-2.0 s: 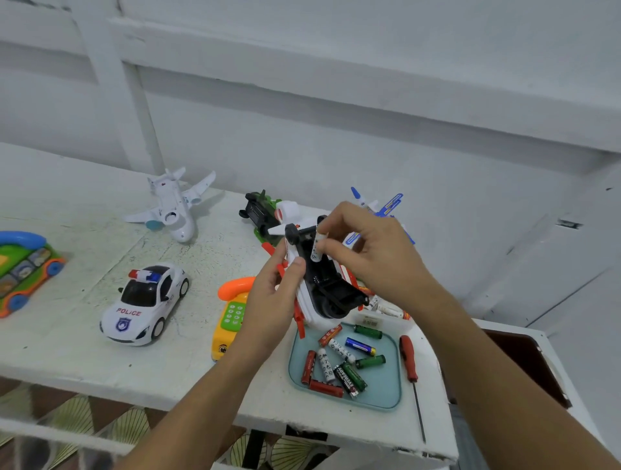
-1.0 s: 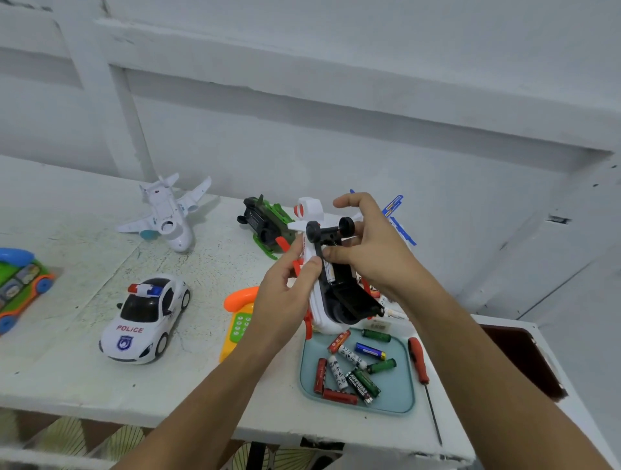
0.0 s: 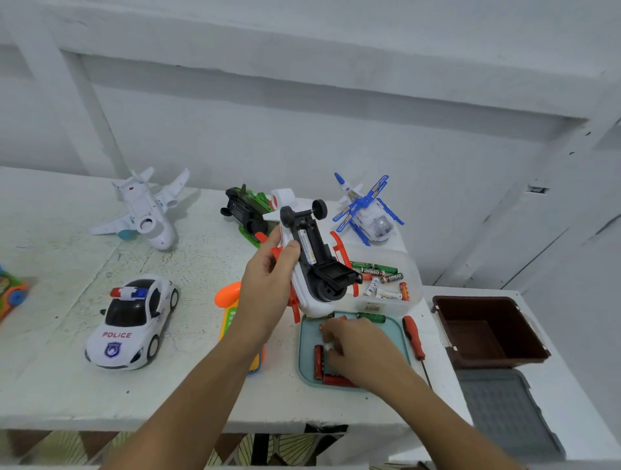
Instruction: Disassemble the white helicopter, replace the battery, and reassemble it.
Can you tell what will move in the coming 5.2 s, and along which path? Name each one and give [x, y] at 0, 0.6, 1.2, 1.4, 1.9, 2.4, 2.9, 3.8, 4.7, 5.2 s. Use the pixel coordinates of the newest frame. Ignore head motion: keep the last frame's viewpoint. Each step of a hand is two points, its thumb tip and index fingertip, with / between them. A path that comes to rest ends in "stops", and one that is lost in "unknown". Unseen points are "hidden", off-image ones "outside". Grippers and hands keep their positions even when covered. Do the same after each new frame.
white and red toy helicopter: [312, 262] [315, 260] [320, 258] [320, 258] [304, 250] [309, 258] [319, 257] [319, 252] [330, 260] [338, 260]
white AA battery: hidden [340, 211] [312, 240] [313, 239] [298, 236] [301, 244] [312, 244] [310, 235] hidden hidden
white AA battery: [347, 340] [347, 340] [347, 340] [347, 340] [340, 339] [343, 322] [336, 238] [320, 235] hidden hidden
left hand: [294, 241]/[306, 219] [300, 238]/[303, 215] [304, 234]/[299, 208] [306, 232]/[298, 211] [286, 236]/[303, 219] [290, 241]/[302, 220] [304, 236]/[304, 212] [294, 235]/[307, 219] [315, 236]/[306, 218] [340, 247]/[321, 215]
right hand: [334, 346]/[324, 337] [348, 208]/[352, 196] [316, 239]/[321, 223] [315, 237]/[329, 218] [345, 329]/[331, 321] [348, 320]/[347, 323] [336, 236]/[339, 243] [355, 271]/[344, 243] [326, 234]/[323, 219] [343, 239]/[343, 197]

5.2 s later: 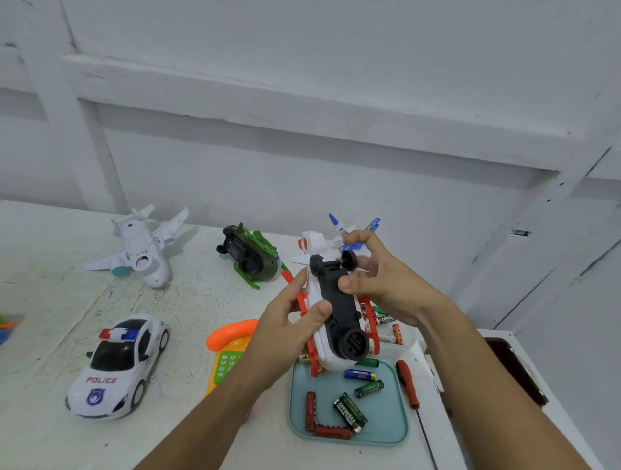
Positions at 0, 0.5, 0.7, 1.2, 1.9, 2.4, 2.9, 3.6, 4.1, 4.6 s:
white and red toy helicopter: [332, 306] [335, 307] [333, 307] [328, 313] [331, 320] [329, 322] [331, 322] [333, 319] [337, 318] [338, 316]
red-handled screwdriver: [413, 402] [413, 402] [413, 402] [415, 401] [428, 262] [391, 261] [390, 256] [376, 254] [381, 250] [387, 254]
left hand: [334, 294]/[316, 261] [337, 311]/[328, 270] [335, 309]/[328, 281] [333, 312]/[319, 279] [335, 319]/[325, 287] [337, 319]/[323, 288] [337, 316]/[328, 291] [338, 315]/[328, 292] [342, 315]/[330, 287] [341, 315]/[335, 292]
right hand: [337, 286]/[338, 244] [333, 281]/[325, 252] [348, 267]/[334, 254] [404, 376]/[413, 373] [434, 251]/[448, 237] [389, 255]/[406, 234] [386, 254]/[407, 231] [390, 225]/[399, 230] [405, 228]/[400, 220] [392, 231]/[409, 216]

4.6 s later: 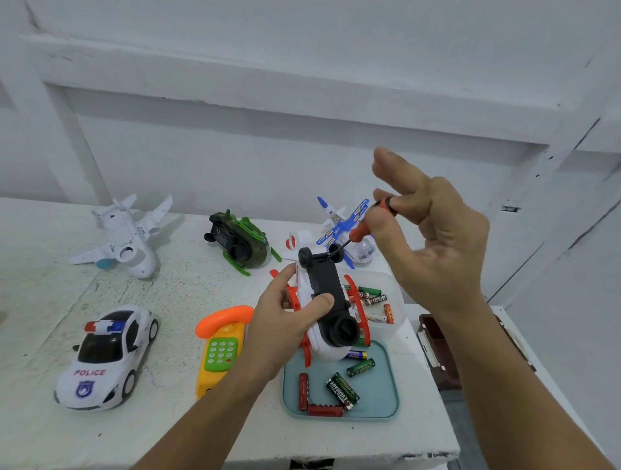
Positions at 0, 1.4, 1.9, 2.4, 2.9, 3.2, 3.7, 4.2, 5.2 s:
white and red toy helicopter: [325, 298] [319, 292] [328, 302] [340, 316] [282, 290] [230, 255] [72, 198] outside outside
red-handled screwdriver: [362, 229] [420, 386] [409, 387] stops
left hand: [329, 296]/[320, 274] [327, 292]/[307, 262] [339, 302]/[314, 272] [352, 320]/[329, 289] [238, 276]/[279, 269] [194, 265]/[186, 229] [4, 184]/outside outside outside
right hand: [373, 208]/[390, 191] [416, 402]/[422, 388] [402, 385]/[404, 373] [414, 332]/[410, 330] [283, 319]/[301, 257] [234, 263]/[260, 215] [86, 197]/[97, 180] outside outside/[1, 215]

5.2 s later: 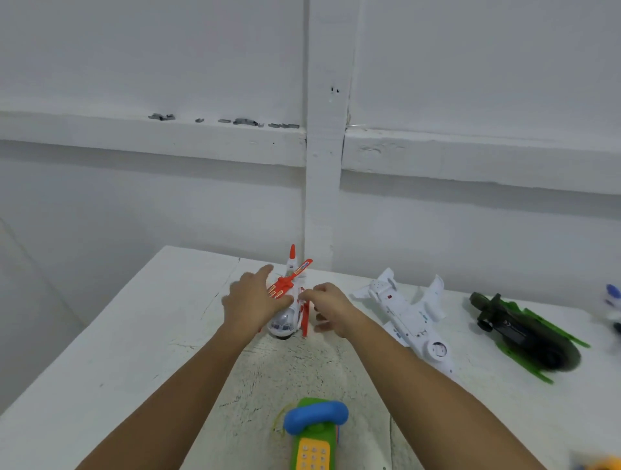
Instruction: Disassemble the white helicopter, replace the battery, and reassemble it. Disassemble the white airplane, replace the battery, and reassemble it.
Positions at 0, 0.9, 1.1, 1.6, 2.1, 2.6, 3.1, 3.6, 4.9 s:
white toy airplane: [411, 323] [408, 320] [414, 313] [516, 277] outside outside outside outside outside
white battery cover: hidden hidden hidden [524, 269] outside outside outside outside outside
left hand: [291, 293]/[269, 264] [404, 334]/[390, 321] [405, 320]/[391, 299] [498, 278]/[478, 243] outside outside outside outside outside
right hand: [300, 293]/[307, 292] [418, 336]/[435, 320] [425, 327]/[441, 312] [526, 301]/[545, 288] outside outside outside outside outside

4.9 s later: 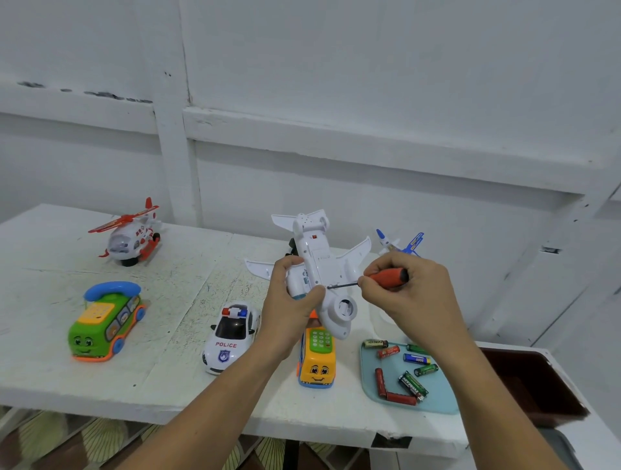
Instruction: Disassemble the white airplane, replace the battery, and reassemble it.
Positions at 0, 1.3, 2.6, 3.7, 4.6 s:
white toy airplane: [323, 269] [335, 268] [342, 267] [288, 230] [224, 215]
red-handled screwdriver: [376, 279] [378, 259] [408, 262] [338, 237] [239, 207]
white battery cover: [321, 261] [327, 260] [328, 261] [286, 230] [244, 226]
left hand: [321, 289]/[306, 261] [335, 283]/[321, 260] [343, 277]/[327, 263] [287, 240]/[274, 232] [227, 228]/[213, 212]
right hand: [361, 282]/[366, 284] [367, 259]/[367, 233] [388, 267]/[421, 236] [325, 237]/[348, 223] [233, 214]/[240, 221]

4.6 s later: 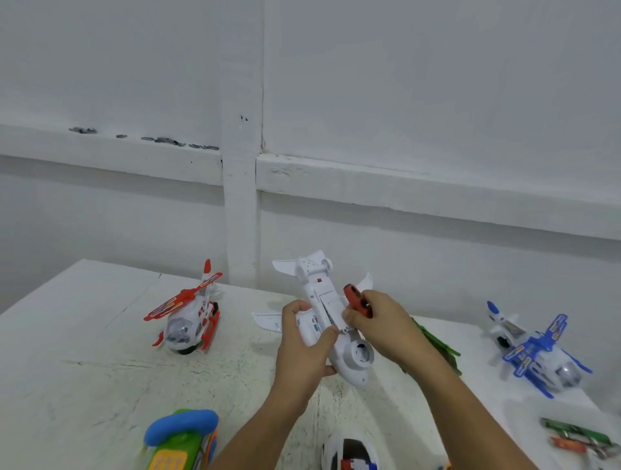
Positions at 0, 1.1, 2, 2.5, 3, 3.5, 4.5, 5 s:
white toy airplane: [331, 310] [346, 318] [608, 359] outside outside outside [613, 404] [613, 400]
red-handled screwdriver: [355, 302] [400, 383] outside outside outside outside outside outside
white battery cover: [333, 306] [381, 402] stops
white and gold battery: hidden [349, 316] [611, 357] outside outside outside hidden hidden
white and gold battery: hidden [343, 317] [602, 357] outside outside outside [613, 401] [613, 397]
left hand: [334, 327]/[316, 306] [345, 335]/[326, 300] [596, 379]/[588, 328] outside outside outside [607, 420]/[593, 375] [609, 416]/[588, 366]
right hand: [344, 310]/[355, 320] [398, 395]/[403, 397] outside outside outside outside outside outside

